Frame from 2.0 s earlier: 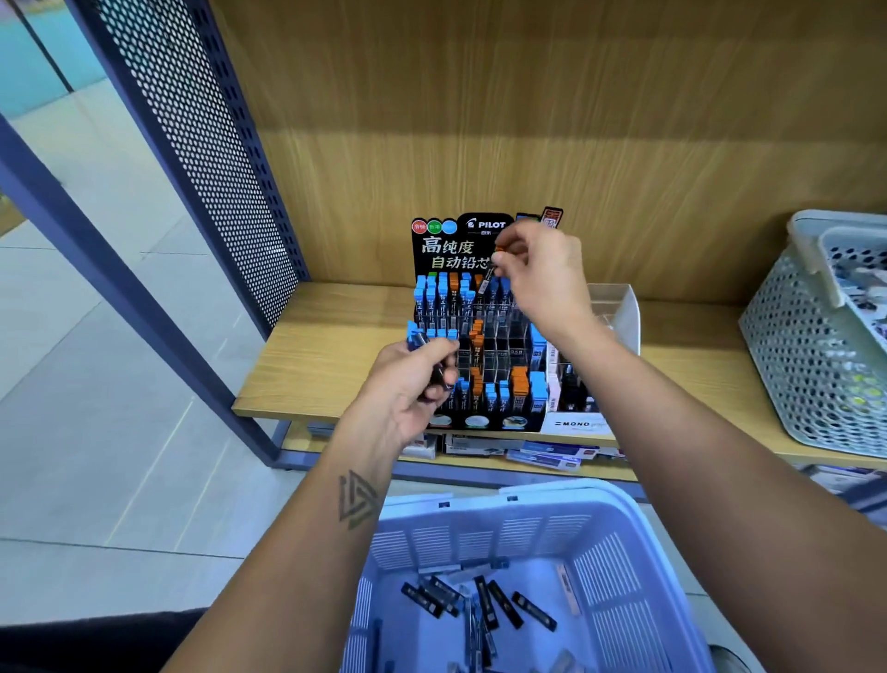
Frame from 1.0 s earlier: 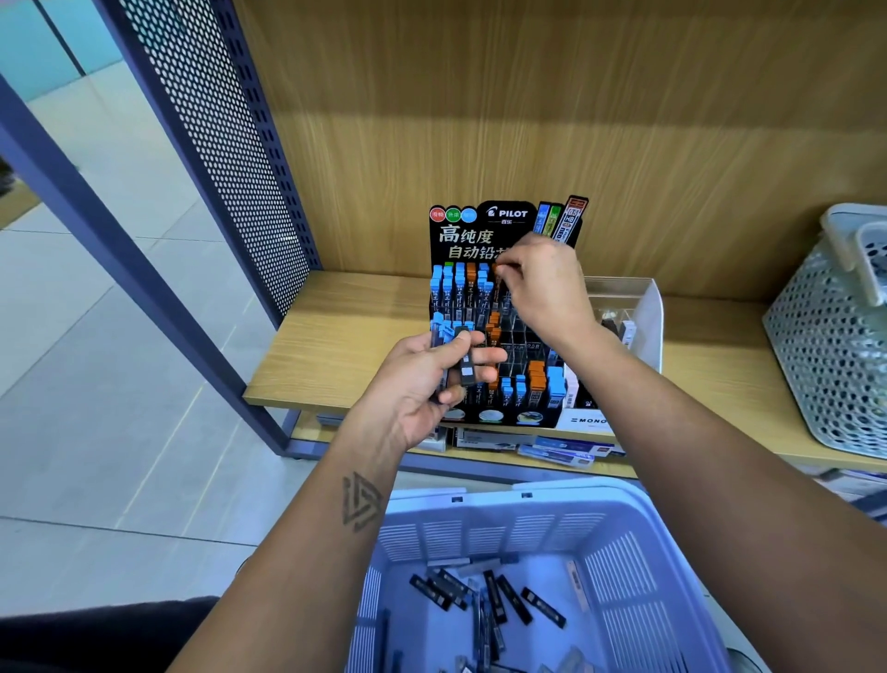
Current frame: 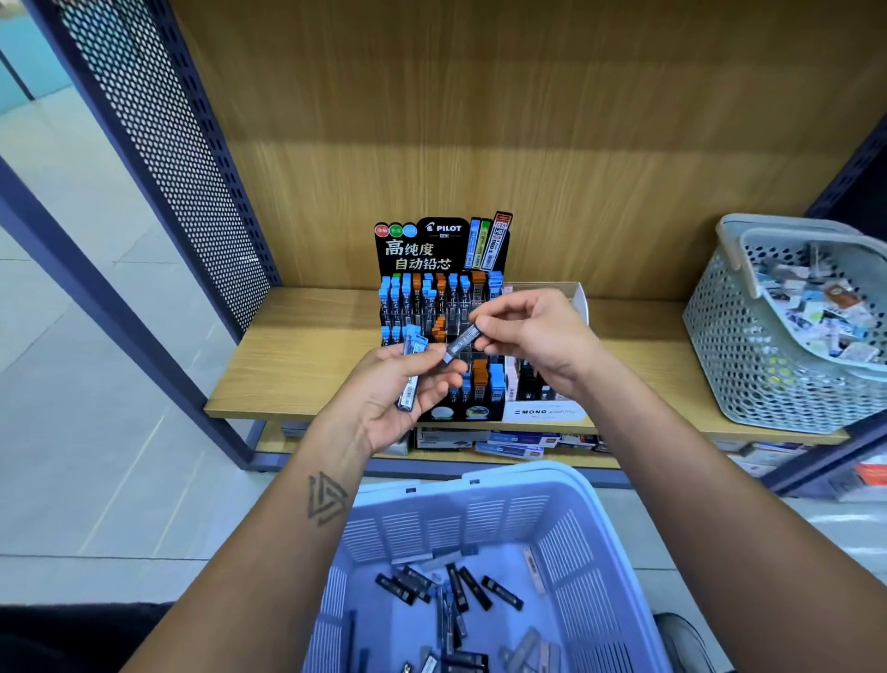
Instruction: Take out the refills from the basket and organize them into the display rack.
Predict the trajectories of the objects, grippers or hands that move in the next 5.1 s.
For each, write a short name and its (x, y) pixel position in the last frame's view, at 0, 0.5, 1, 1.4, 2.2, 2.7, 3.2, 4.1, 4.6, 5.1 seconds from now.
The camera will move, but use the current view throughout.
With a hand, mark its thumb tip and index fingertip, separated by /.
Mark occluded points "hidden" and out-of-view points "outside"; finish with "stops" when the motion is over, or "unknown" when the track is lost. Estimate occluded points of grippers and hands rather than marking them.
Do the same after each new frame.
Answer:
black lead refill case: (463, 341) (475, 351) (548, 336) (570, 341) (540, 306) (537, 307) stops
wide blue-capped lead refill case: (412, 375) (433, 343) (474, 342) (478, 350) (476, 343) (472, 346) (472, 349) (515, 285) (505, 286) (497, 295)
slim blue-capped lead refill case: (409, 343) (426, 333) (469, 334) (474, 342) (470, 312) (467, 314) (466, 319) (406, 324) (456, 300) (453, 315)
left hand: (444, 355)/(450, 353) (456, 360)/(458, 345) (498, 350)/(500, 356) (502, 356)/(501, 364) (483, 319)/(495, 323) (479, 323)/(493, 326) (476, 332)/(491, 329) (416, 344)/(430, 340) (454, 307)/(458, 321) (469, 339)/(475, 326)
right hand: (481, 329)/(475, 320) (493, 369)/(492, 346) (558, 343)/(554, 325) (581, 327)/(581, 311) (544, 290)/(539, 283) (546, 293)/(537, 287) (544, 286)/(540, 272) (532, 267)/(530, 257) (513, 272)/(511, 261) (500, 287)/(495, 280)

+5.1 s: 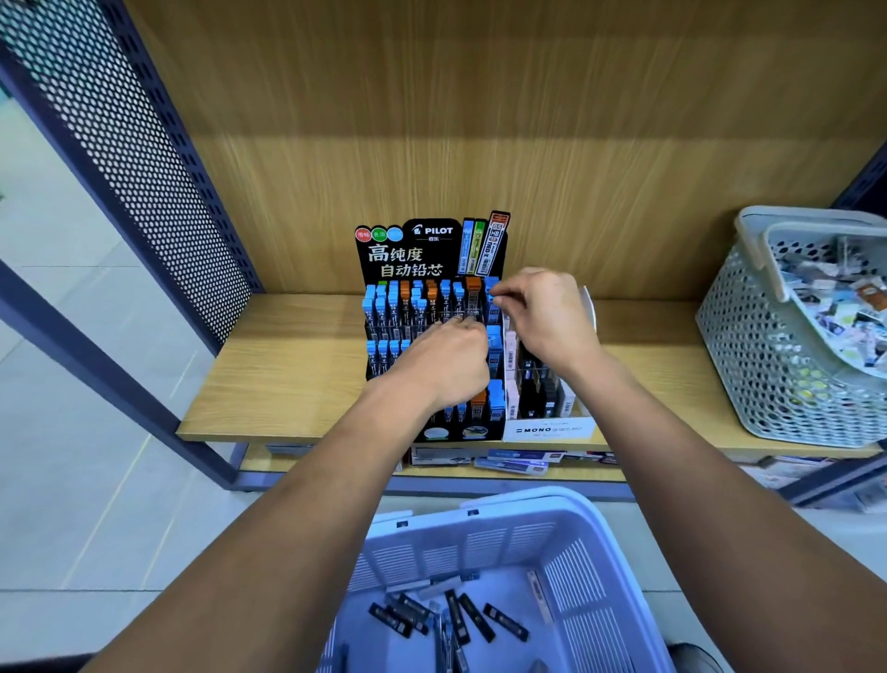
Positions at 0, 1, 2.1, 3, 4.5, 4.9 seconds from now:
slim blue-capped lead refill case: (445, 332) (440, 369) (416, 345) (417, 369) stops
bunch of lead refill cases: (435, 615) (435, 615) (435, 615) (435, 615) (451, 632) (448, 644)
left hand: (464, 355)/(470, 339) (427, 385)/(435, 403) (373, 397)/(400, 333) (388, 438)/(407, 439) outside/(421, 619) outside/(419, 623)
right hand: (498, 295)/(492, 286) (458, 362)/(458, 349) (414, 317)/(410, 312) (480, 431)/(472, 428) (477, 655)/(479, 602) (489, 657)/(452, 601)

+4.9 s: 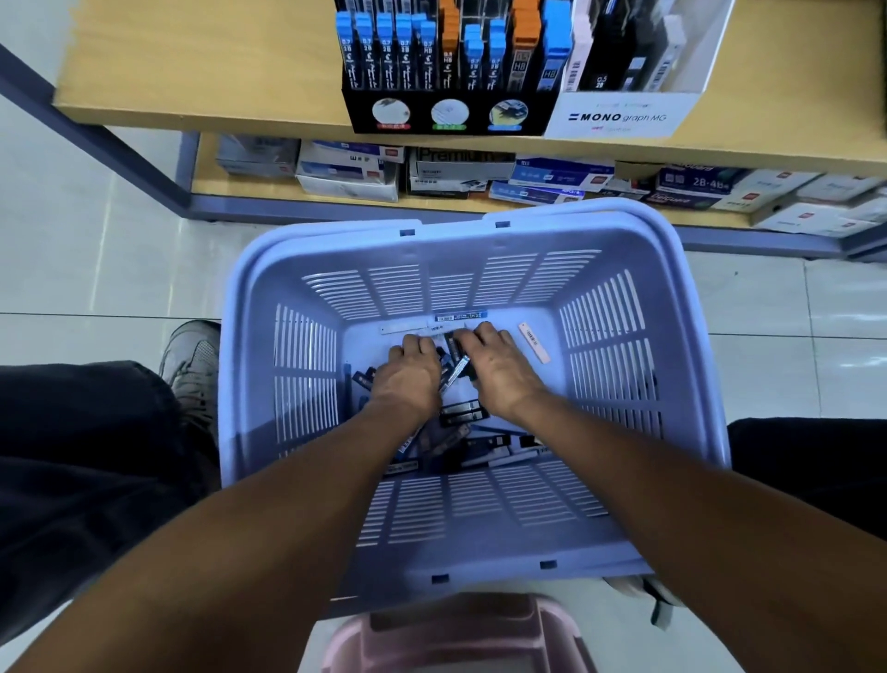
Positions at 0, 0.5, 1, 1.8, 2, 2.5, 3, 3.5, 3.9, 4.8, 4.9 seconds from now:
bunch of lead refill cases: (450, 369) (441, 395) (443, 370) (450, 375) (451, 380) (453, 341) (440, 347) (449, 326) (453, 241) outside outside
black lead refill case: hidden hidden hidden hidden hidden hidden hidden hidden hidden (713, 76) (746, 51)
left hand: (427, 395)/(421, 352) (401, 432)/(420, 379) (410, 381)/(419, 361) (425, 375)/(428, 355) (422, 380)/(424, 365) (440, 365)/(445, 362) (453, 358)/(449, 369) (465, 315)/(471, 321) (480, 241)/(486, 236) (642, 23)/(643, 10) (633, 4)/outside
right hand: (491, 379)/(456, 334) (460, 444)/(448, 358) (478, 396)/(455, 351) (485, 389)/(466, 345) (490, 389)/(470, 345) (472, 340)/(455, 304) (471, 337)/(427, 314) (471, 307)/(450, 273) (489, 204)/(465, 165) outside outside

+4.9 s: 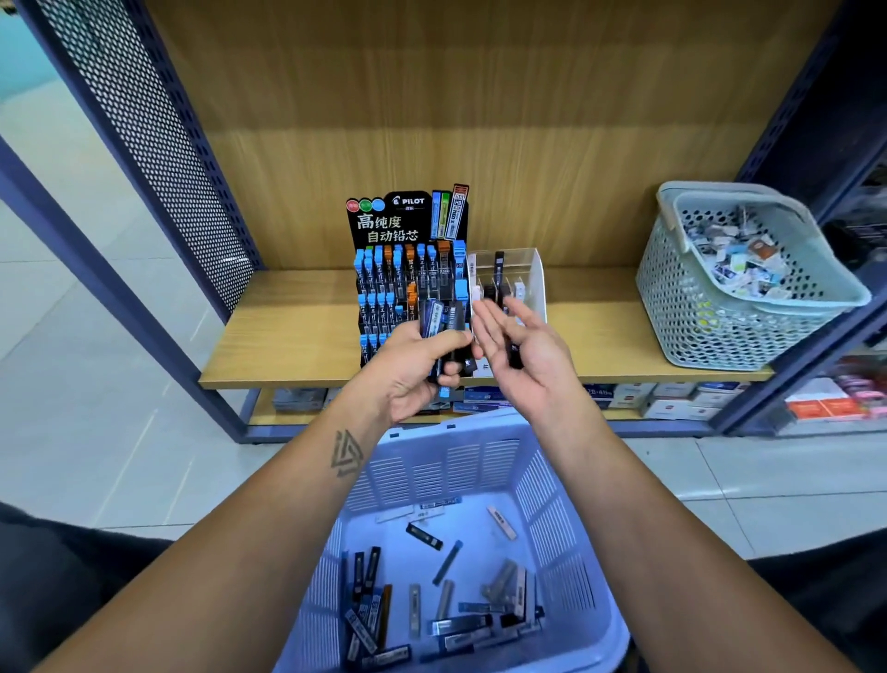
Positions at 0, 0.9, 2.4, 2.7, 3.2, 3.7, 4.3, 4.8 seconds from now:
bunch of lead refill cases: (441, 327) (442, 291) (435, 288) (437, 290) (436, 308) (439, 297) (440, 293) (436, 289)
black lead refill case: (513, 352) (500, 309) (486, 268) (486, 264) (486, 264) (486, 264) (486, 264) hidden
black lead refill case: hidden hidden hidden hidden (468, 330) (473, 313) (498, 254) (486, 267)
left hand: (470, 341)/(472, 339) (477, 307)/(449, 308) (462, 305)/(447, 312) (467, 307)/(448, 314) (467, 318)/(450, 321) (468, 314)/(455, 312) (469, 307)/(459, 313) (467, 302)/(454, 313)
right hand: (499, 326)/(496, 306) (515, 318)/(508, 300) (487, 260)/(488, 254) (497, 250)/(495, 245) (470, 340)/(471, 321) (474, 333)/(464, 289) (504, 241)/(502, 232) (494, 258)/(491, 254)

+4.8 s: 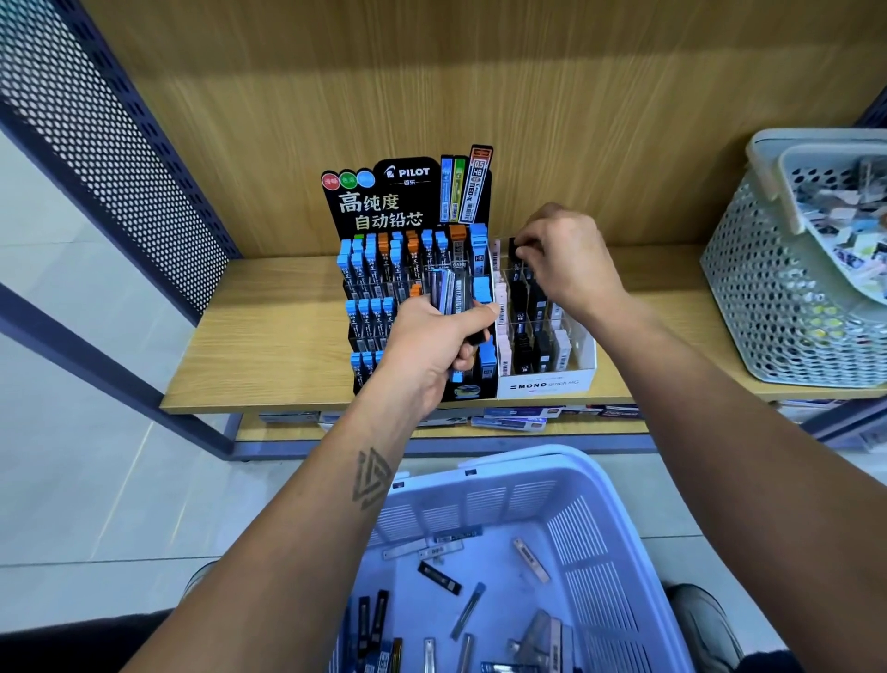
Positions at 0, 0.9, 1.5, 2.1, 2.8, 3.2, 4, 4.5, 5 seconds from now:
bunch of lead refill cases: (448, 294) (466, 320) (448, 297) (457, 294) (450, 294) (450, 296) (434, 296) (452, 285) (451, 294)
black lead refill case: hidden (511, 332) (498, 305) (531, 257) (523, 261) (523, 265) (530, 256) stops
black lead refill case: hidden hidden hidden hidden hidden hidden (508, 324) (506, 299) (562, 222)
left hand: (491, 313)/(472, 323) (506, 345)/(505, 341) (489, 319)/(491, 317) (495, 306)/(489, 313) (482, 303)/(475, 313) (483, 305)/(485, 312) (479, 326)/(476, 316) (488, 298)/(492, 306) (482, 308)/(488, 317)
right hand: (525, 247)/(520, 240) (516, 318)/(516, 299) (516, 314)/(500, 301) (537, 231)/(537, 218) (524, 236)/(517, 229) (524, 245)/(517, 242) (526, 344)/(517, 316) (518, 301)/(512, 299) (564, 220)/(566, 195)

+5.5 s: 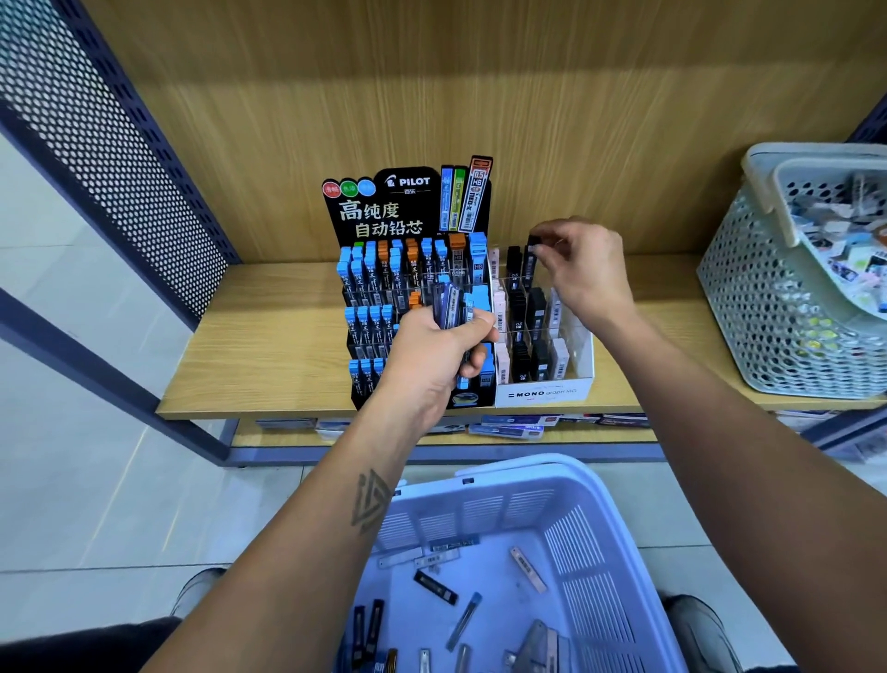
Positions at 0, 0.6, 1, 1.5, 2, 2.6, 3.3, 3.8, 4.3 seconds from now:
bunch of lead refill cases: (450, 305) (450, 306) (452, 304) (451, 306) (471, 331) (392, 324) (315, 323) (322, 328) (303, 307)
orange-capped lead refill case: hidden hidden hidden hidden (496, 373) (435, 353) (389, 326) (387, 314) (400, 306)
left hand: (481, 323)/(484, 330) (481, 323)/(484, 330) (483, 322)/(488, 328) (488, 327)/(489, 335) (512, 354)/(526, 352) (431, 336)/(433, 325) (360, 328)/(364, 325) (364, 328)/(370, 336) (332, 301)/(355, 312)
right hand: (541, 246)/(535, 230) (555, 245)/(543, 236) (548, 256)/(539, 250) (551, 250)/(543, 241) (504, 330)/(502, 329) (428, 372)/(439, 340) (416, 333)/(412, 315) (413, 289)/(406, 283) (403, 286)/(402, 280)

